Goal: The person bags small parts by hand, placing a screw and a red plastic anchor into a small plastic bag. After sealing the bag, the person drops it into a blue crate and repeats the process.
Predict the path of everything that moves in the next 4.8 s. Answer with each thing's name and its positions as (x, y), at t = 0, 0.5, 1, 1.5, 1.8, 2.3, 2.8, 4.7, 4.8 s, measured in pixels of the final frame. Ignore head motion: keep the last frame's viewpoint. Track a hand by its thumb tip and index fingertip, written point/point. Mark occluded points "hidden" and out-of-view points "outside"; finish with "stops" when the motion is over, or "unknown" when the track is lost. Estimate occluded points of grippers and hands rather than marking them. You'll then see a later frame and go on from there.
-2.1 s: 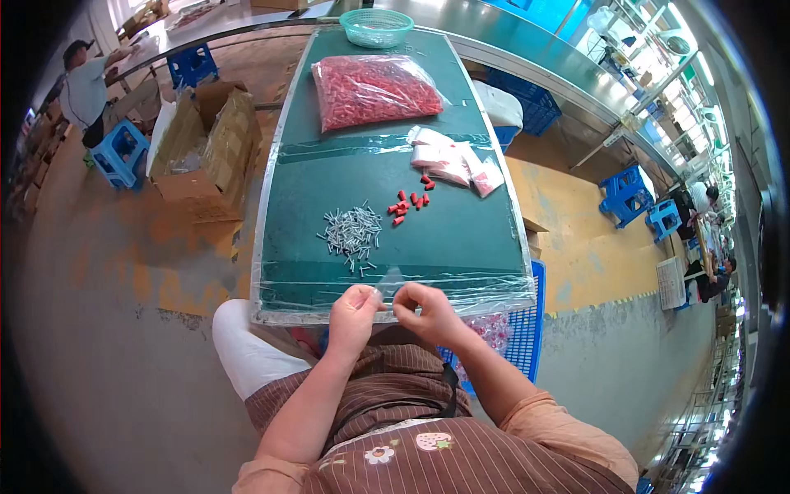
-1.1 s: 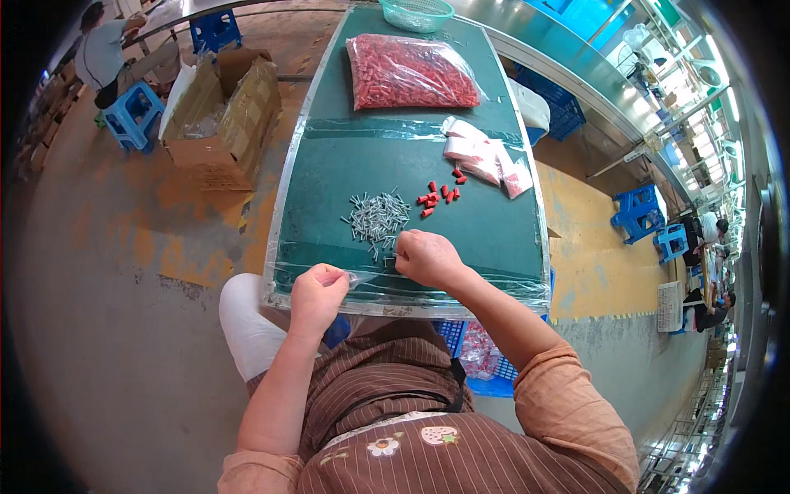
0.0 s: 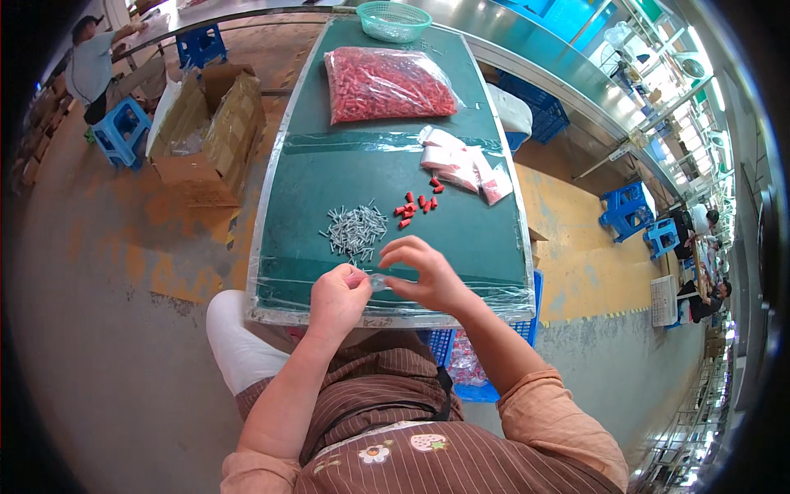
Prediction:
small clear plastic bag: (378, 283) (376, 275) (375, 275) (384, 277) (392, 276) (401, 283) (408, 277) stops
red plastic anchors: (405, 221) (402, 221) (374, 261) (387, 276) (393, 282) (401, 290) (408, 282) hidden hidden
left hand: (369, 282)/(366, 284) (358, 274)/(357, 277) (369, 272)/(366, 273) (375, 272)/(370, 273) (393, 276)/(393, 278) (393, 277)/(392, 276) (399, 278)/(399, 276) (400, 283)/(403, 282) (401, 283)/(403, 283)
right hand: (391, 282)/(390, 271) (411, 222)/(407, 216) (383, 273)/(381, 264) (397, 280)/(394, 270) (404, 282)/(403, 276) (416, 276)/(415, 264) (423, 276)/(423, 261) (422, 280)/(422, 276) (422, 279)/(422, 276)

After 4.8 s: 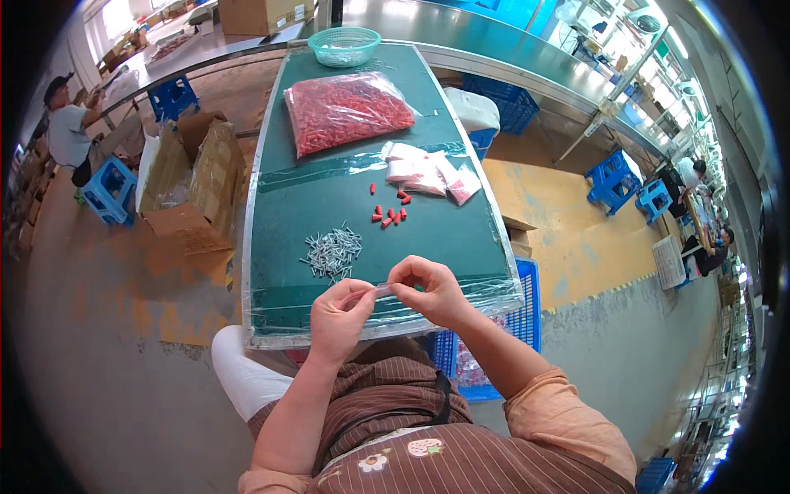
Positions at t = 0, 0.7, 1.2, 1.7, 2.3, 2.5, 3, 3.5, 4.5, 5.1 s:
small clear plastic bag: (384, 293) (386, 301) (395, 295) (435, 300) hidden hidden hidden hidden hidden hidden
small clear plastic bag: hidden hidden hidden hidden (392, 341) (397, 344) (403, 321) (396, 324) (379, 317) (371, 308)
red plastic anchors: hidden (388, 306) (396, 310) (430, 308) hidden hidden hidden hidden hidden hidden
left hand: (374, 296)/(377, 294) (377, 299)/(378, 298) (389, 313)/(393, 311) (388, 309)/(397, 309) (397, 320)/(402, 311) (404, 323)/(403, 323) (393, 318)/(395, 314) (392, 326)/(391, 325) (377, 320)/(373, 321) (371, 313)/(368, 318)
right hand: (394, 289)/(394, 285) (394, 295)/(395, 293) (407, 284)/(404, 288) (453, 293)/(452, 297) (494, 319)/(492, 309) (435, 321)/(432, 310) (414, 320)/(416, 317) (401, 321)/(403, 315) (387, 318)/(387, 314) (381, 318)/(382, 315)

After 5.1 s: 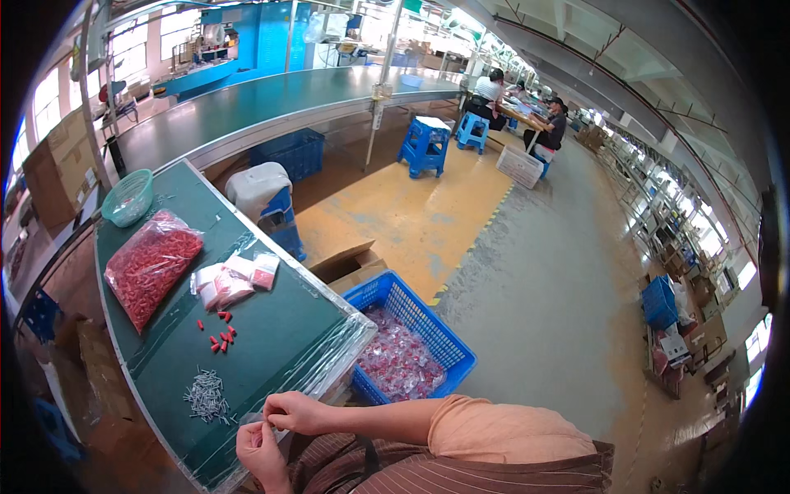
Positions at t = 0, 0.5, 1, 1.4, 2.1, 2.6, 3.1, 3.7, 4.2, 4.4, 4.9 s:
small clear plastic bag: (260, 419) (289, 395) (295, 394) (301, 396) (251, 440) hidden hidden hidden hidden hidden (256, 424)
left hand: (265, 422)/(266, 427) (294, 403)/(292, 408) (301, 407)/(299, 409) (296, 404)/(292, 404) (245, 445)/(244, 446) (231, 454)/(230, 454) (230, 432)/(228, 433) (237, 412)/(241, 415) (233, 413)/(234, 415) (235, 415)/(236, 417) (250, 429)/(251, 430)
right hand: (272, 421)/(272, 418) (305, 402)/(307, 401) (304, 401)/(311, 399) (310, 395)/(317, 394) (253, 400)/(249, 396) (231, 385)/(233, 386) (216, 389)/(222, 385) (231, 415)/(235, 407) (244, 426)/(245, 415) (245, 431)/(243, 420) (273, 322)/(269, 317)

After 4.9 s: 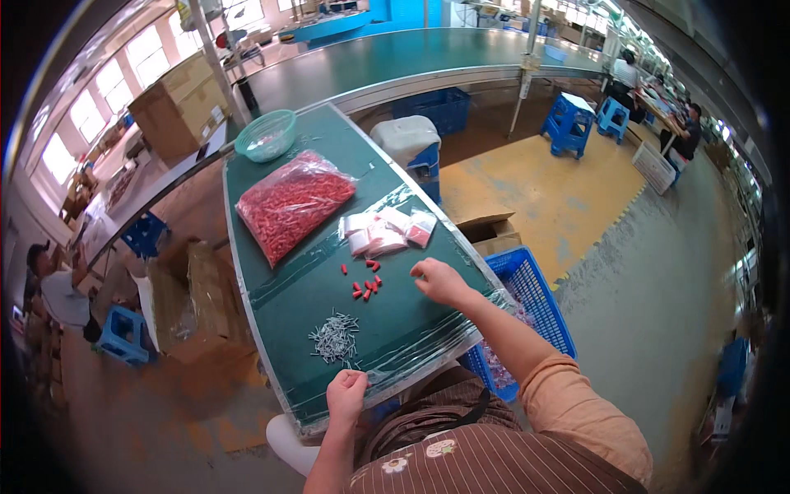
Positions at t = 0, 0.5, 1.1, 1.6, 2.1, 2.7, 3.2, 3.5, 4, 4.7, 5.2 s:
small clear plastic bag: (372, 375) hidden hidden (370, 337) (378, 339) (381, 344) (386, 345) (391, 347) (392, 343) (400, 337) (384, 341)
red plastic anchor: hidden hidden (351, 296) (374, 312) hidden hidden hidden (392, 353) (396, 348) (401, 341) (388, 346)
red plastic anchor: hidden hidden hidden (417, 337) hidden hidden hidden (396, 350) (400, 346) (406, 340) (388, 346)
left hand: (364, 378)/(364, 380) (357, 377)/(356, 376) (349, 353)/(346, 356) (361, 337)/(361, 338) (366, 340)/(366, 342) (375, 340)/(375, 342) (388, 350)/(389, 349) (387, 353)/(387, 352) (388, 347)/(387, 341) (387, 340)/(387, 339) (369, 343)/(375, 344)
right hand: (417, 282)/(413, 276) (350, 281)/(350, 279) (370, 305)/(370, 303) (380, 314)/(377, 311) (402, 337)/(396, 331) (387, 344)/(383, 337) (394, 351)/(395, 344) (406, 346)/(407, 338) (409, 346)/(406, 339) (408, 331)/(408, 330) (391, 335)/(393, 333)

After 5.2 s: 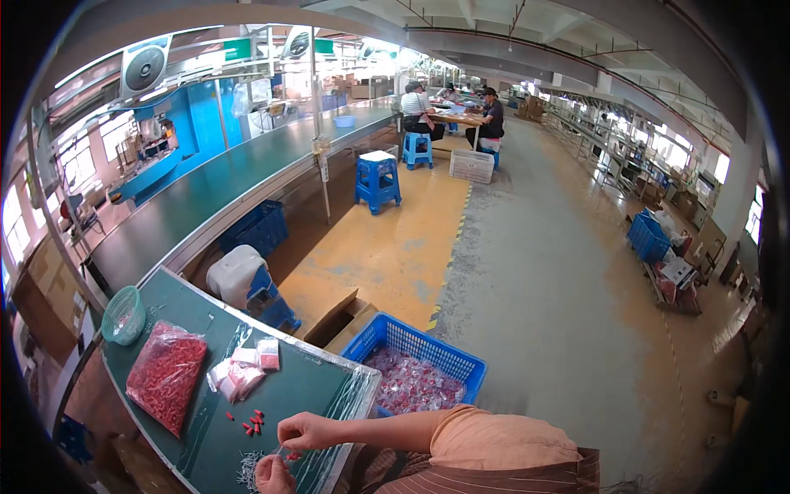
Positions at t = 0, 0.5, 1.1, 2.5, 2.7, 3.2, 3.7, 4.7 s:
small clear plastic bag: (286, 454) (284, 451) (306, 450) hidden hidden hidden hidden hidden
left hand: (277, 461)/(283, 460) (277, 458)/(281, 456) (295, 454)/(297, 448) (314, 480)/(312, 475) (318, 485)/(316, 484) (316, 480)/(318, 481) (316, 477)/(313, 479) (320, 469)/(317, 470)
right hand: (287, 447)/(288, 445) (289, 444)/(290, 443) (310, 442)/(311, 440) (319, 469)/(322, 467) (321, 474)/(324, 472) (323, 473)/(322, 469) (314, 472)/(317, 467) (318, 460)/(321, 456)

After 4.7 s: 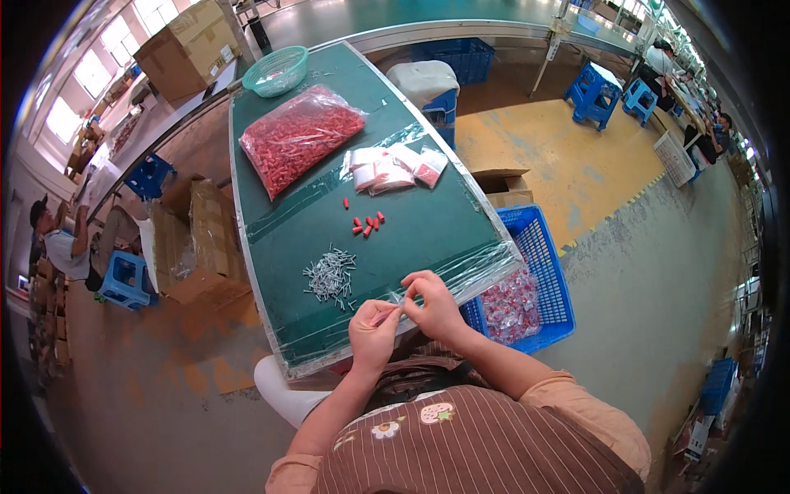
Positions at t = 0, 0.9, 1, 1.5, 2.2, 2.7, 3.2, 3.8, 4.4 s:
small clear plastic bag: (396, 301) (359, 309) (354, 310) (347, 314) (343, 315) (346, 311) (352, 300) stops
small silver screws: hidden hidden hidden hidden (362, 270) (361, 268) (378, 275) (374, 282) (342, 301)
left hand: (400, 311)/(397, 311) (354, 315)/(354, 317) (347, 316)/(346, 318) (335, 318)/(334, 320) (334, 319)/(332, 320) (336, 313)/(334, 316) (340, 303)/(337, 306) (338, 309)/(336, 312) (347, 305)/(345, 307)
right hand: (407, 302)/(412, 300) (368, 300)/(370, 292) (364, 268)/(364, 259) (371, 261)/(371, 257) (372, 266)/(373, 264) (371, 262)/(370, 259) (382, 262)/(383, 258) (385, 280)/(386, 279) (350, 305)/(349, 296)

